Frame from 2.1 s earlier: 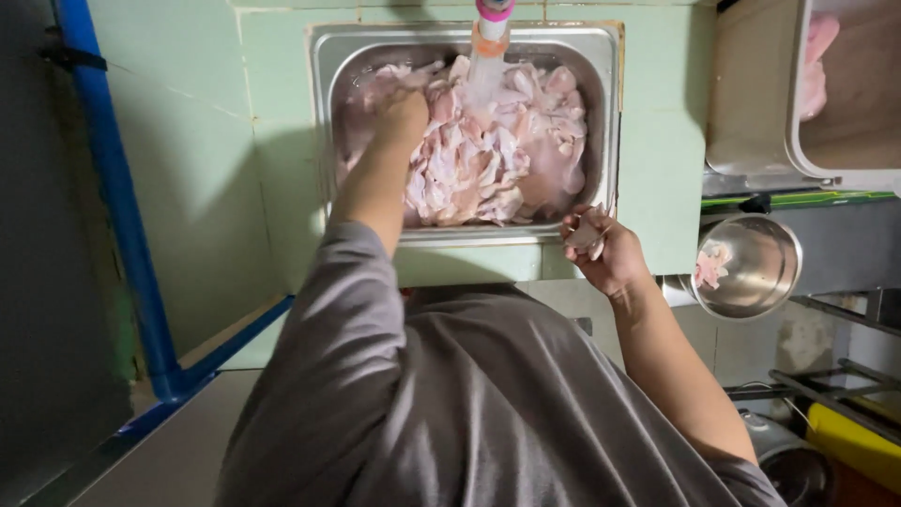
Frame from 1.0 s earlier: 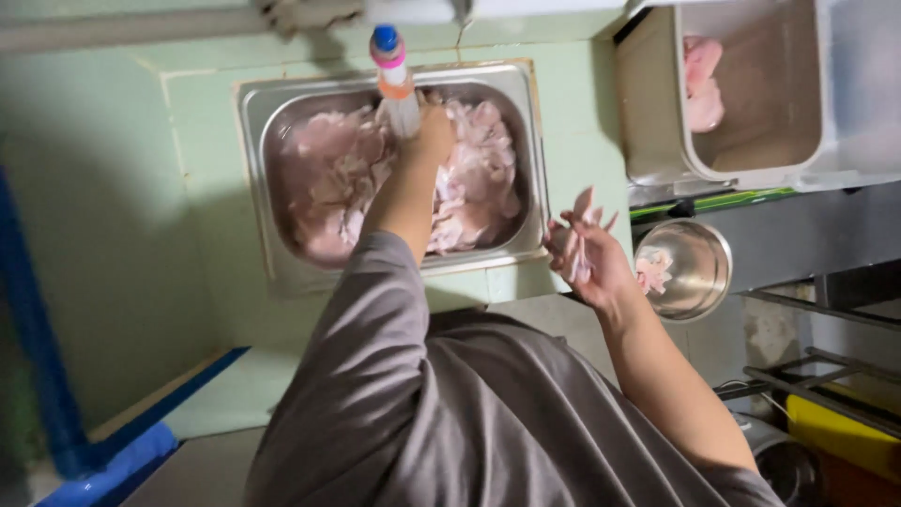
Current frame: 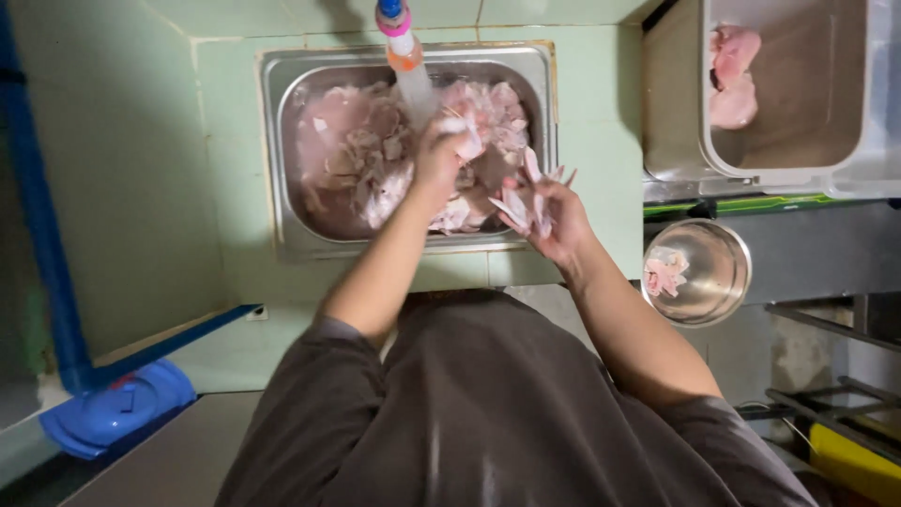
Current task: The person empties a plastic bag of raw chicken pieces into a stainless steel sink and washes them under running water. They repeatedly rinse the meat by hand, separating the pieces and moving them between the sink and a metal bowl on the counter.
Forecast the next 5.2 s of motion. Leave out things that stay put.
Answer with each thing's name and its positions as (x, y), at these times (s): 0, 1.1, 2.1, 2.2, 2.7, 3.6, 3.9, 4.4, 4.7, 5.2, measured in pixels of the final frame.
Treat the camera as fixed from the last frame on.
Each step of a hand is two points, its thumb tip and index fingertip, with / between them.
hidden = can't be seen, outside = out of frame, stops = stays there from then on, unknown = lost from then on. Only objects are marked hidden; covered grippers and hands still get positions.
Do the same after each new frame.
bunch of chicken wing tips: (532, 201) (600, 239) (569, 232) (571, 236) (587, 247) (519, 209) (540, 183) (862, 129) hidden hidden
left hand: (469, 130)/(467, 122) (544, 140)/(545, 129) (490, 159)/(483, 135) (508, 165)/(502, 153) (529, 167)/(519, 164) (440, 166)/(439, 155) (538, 201)/(530, 136) (546, 160)/(541, 132) (408, 173)/(405, 166) (395, 207)/(352, 173)
right hand: (536, 184)/(515, 171) (616, 218)/(590, 203) (577, 212)/(555, 198) (581, 217)/(559, 202) (596, 228)/(575, 214) (526, 177)/(507, 191) (559, 155)/(536, 152) outside/(892, 110) unknown

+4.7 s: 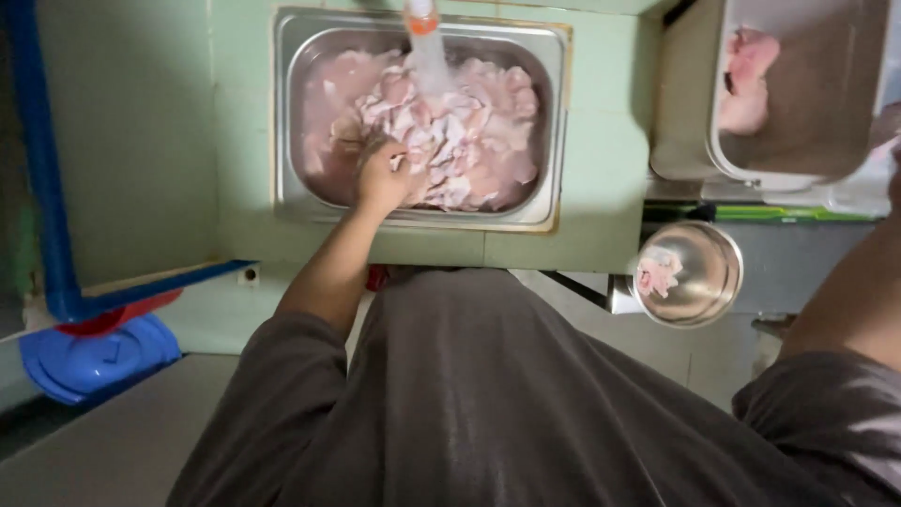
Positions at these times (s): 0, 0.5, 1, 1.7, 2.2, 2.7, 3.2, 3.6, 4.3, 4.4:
raw chicken fillet: hidden hidden hidden hidden (417, 178) (410, 165) (425, 147) (442, 147) (467, 95) (507, 82)
scrap of chicken fat: hidden hidden hidden hidden hidden hidden hidden hidden (745, 297) (751, 279)
left hand: (409, 151)/(407, 144) (394, 185)/(354, 146) (356, 166)/(340, 149) (421, 184)/(412, 153) (426, 176)/(415, 171) (427, 144)/(421, 155) (437, 160)/(440, 123) (452, 145)/(449, 136) (480, 104)/(460, 108) (514, 88)/(502, 94)

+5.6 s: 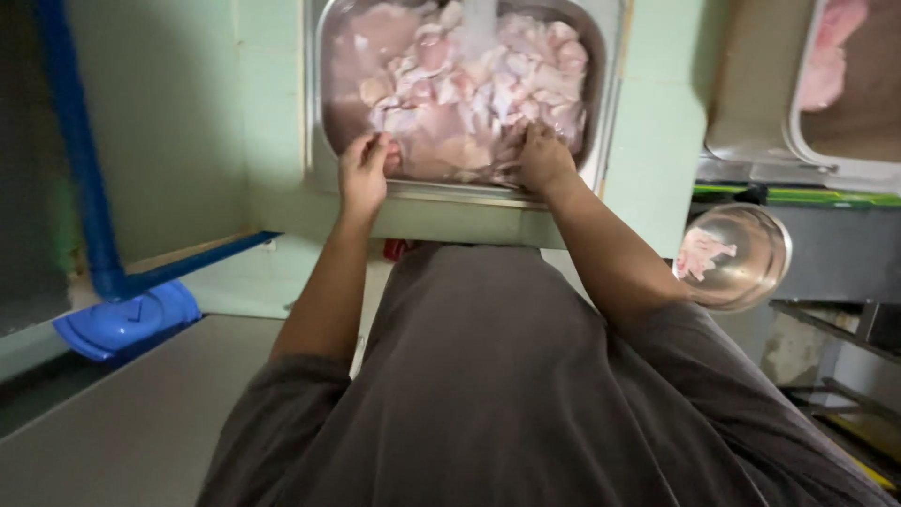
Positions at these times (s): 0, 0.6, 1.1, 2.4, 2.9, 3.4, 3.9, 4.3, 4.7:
raw chicken fillet: hidden (523, 135) (513, 131) (883, 74) hidden hidden hidden hidden hidden
raw chicken fillet: hidden hidden hidden hidden hidden (471, 145) (485, 106) (508, 135) (827, 74)
scrap of chicken skin: hidden hidden hidden (596, 105) (750, 243) (710, 247) hidden hidden hidden
left hand: (386, 135)/(384, 135) (449, 140)/(446, 131) (505, 103)/(521, 120) (589, 121)/(586, 105) (513, 141)/(523, 151) (465, 149)/(457, 142) (485, 147)/(481, 135) (496, 133)/(488, 126) (449, 116)/(444, 114)
right hand: (506, 169)/(531, 135) (541, 112)/(538, 153) (491, 131)/(501, 148) (794, 102)/(759, 94) (765, 244)/(766, 230) (621, 185)/(619, 176) (477, 127)/(482, 128) (515, 119)/(517, 127) (880, 79)/(858, 88)

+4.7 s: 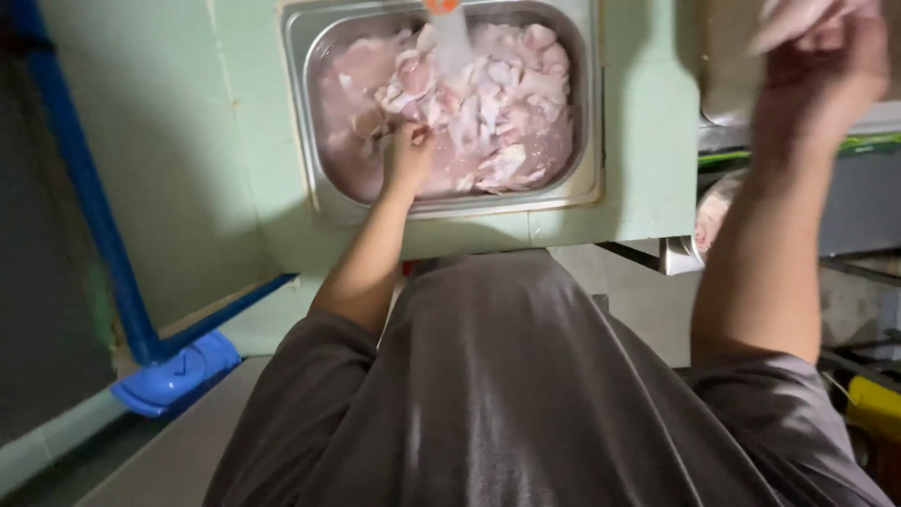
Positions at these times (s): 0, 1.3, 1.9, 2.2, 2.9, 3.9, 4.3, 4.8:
raw chicken fillet: (800, 20) hidden hidden hidden outside hidden hidden hidden
raw chicken fillet: hidden (414, 136) (379, 150) (471, 150) (493, 132) (839, 13) stops
left hand: (433, 131)/(429, 129) (418, 148)/(413, 124) (368, 132)/(356, 127) (421, 132)/(414, 112) (480, 133)/(475, 133) (512, 122)/(525, 92) (540, 155)/(551, 131) (448, 158)/(444, 146)
right hand: (856, 14)/(835, 27) (506, 160)/(507, 157) (444, 174)/(446, 166) (471, 149)/(460, 120) (480, 131)/(485, 123) (695, 85)/(709, 66) (783, 193)/(792, 188) (692, 199)/(686, 195)

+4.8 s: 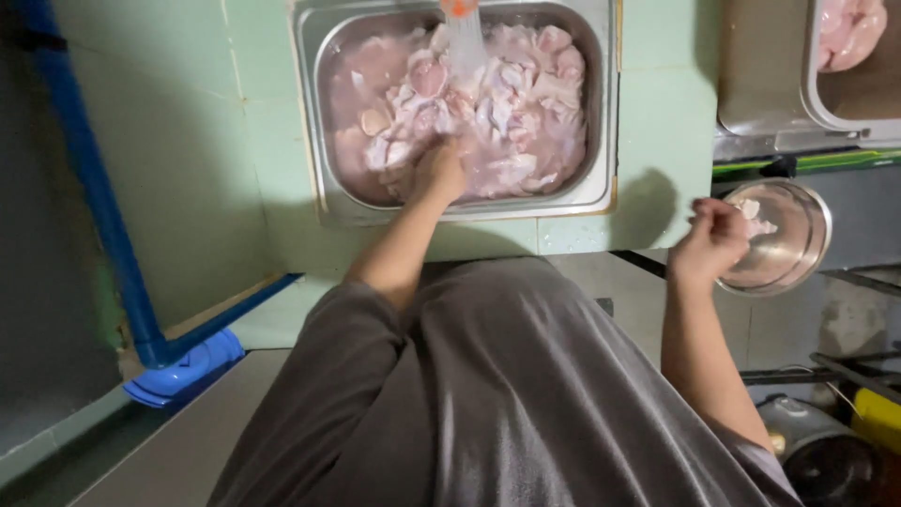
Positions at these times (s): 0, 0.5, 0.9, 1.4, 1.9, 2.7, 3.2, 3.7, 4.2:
raw chicken fillet: hidden (452, 120) (502, 123) (873, 8) stops
raw chicken fillet with skin: hidden hidden hidden hidden hidden (435, 54) (494, 106) (504, 115) (552, 88)
left hand: (461, 160)/(457, 148) (420, 77)/(473, 78) (481, 109)/(486, 142) (417, 95)/(427, 68) (449, 143)/(427, 117) (427, 53)/(428, 60) (462, 99)/(467, 99) (445, 83)/(452, 99) (375, 47)/(387, 69)
right hand: (708, 210)/(702, 205) (449, 140)/(462, 105) (496, 127)/(509, 112) (752, 111)/(750, 120) (599, 180)/(595, 181) (573, 190)/(571, 187) (493, 111)/(498, 105) (522, 126)/(532, 117) (568, 84)/(584, 73)

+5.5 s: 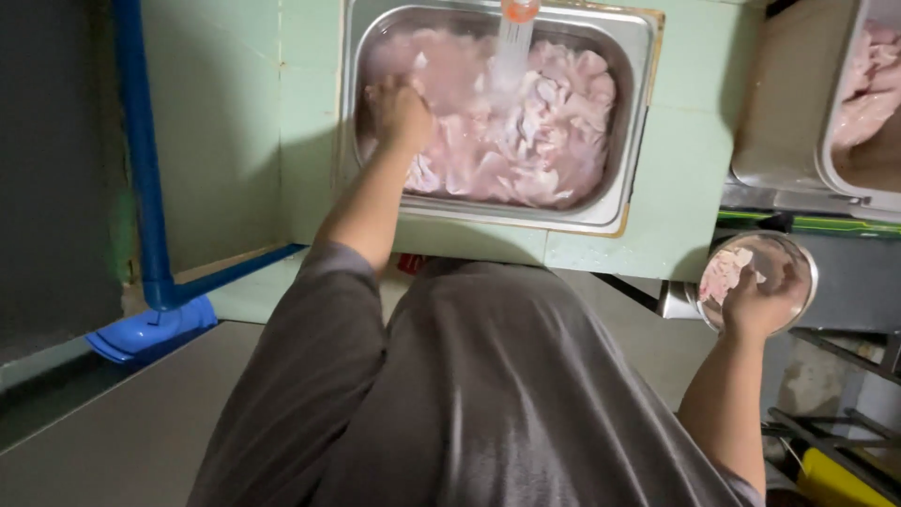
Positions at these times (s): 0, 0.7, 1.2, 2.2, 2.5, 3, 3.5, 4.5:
long raw chicken fillet: hidden (470, 87) (524, 115) (735, 113) (862, 113) stops
left hand: (421, 103)/(410, 86) (487, 94)/(472, 79) (525, 118)/(516, 96) (430, 68)/(434, 92) (575, 145)/(589, 134) (512, 166)/(515, 157) (417, 151)/(417, 129) (454, 127)/(445, 95)
right hand: (755, 267)/(792, 260) (540, 141)/(544, 133) (521, 121)/(520, 127) (775, 118)/(774, 130) (783, 151)/(791, 140) (744, 266)/(778, 252) (671, 218)/(670, 210) (550, 198)/(549, 190)

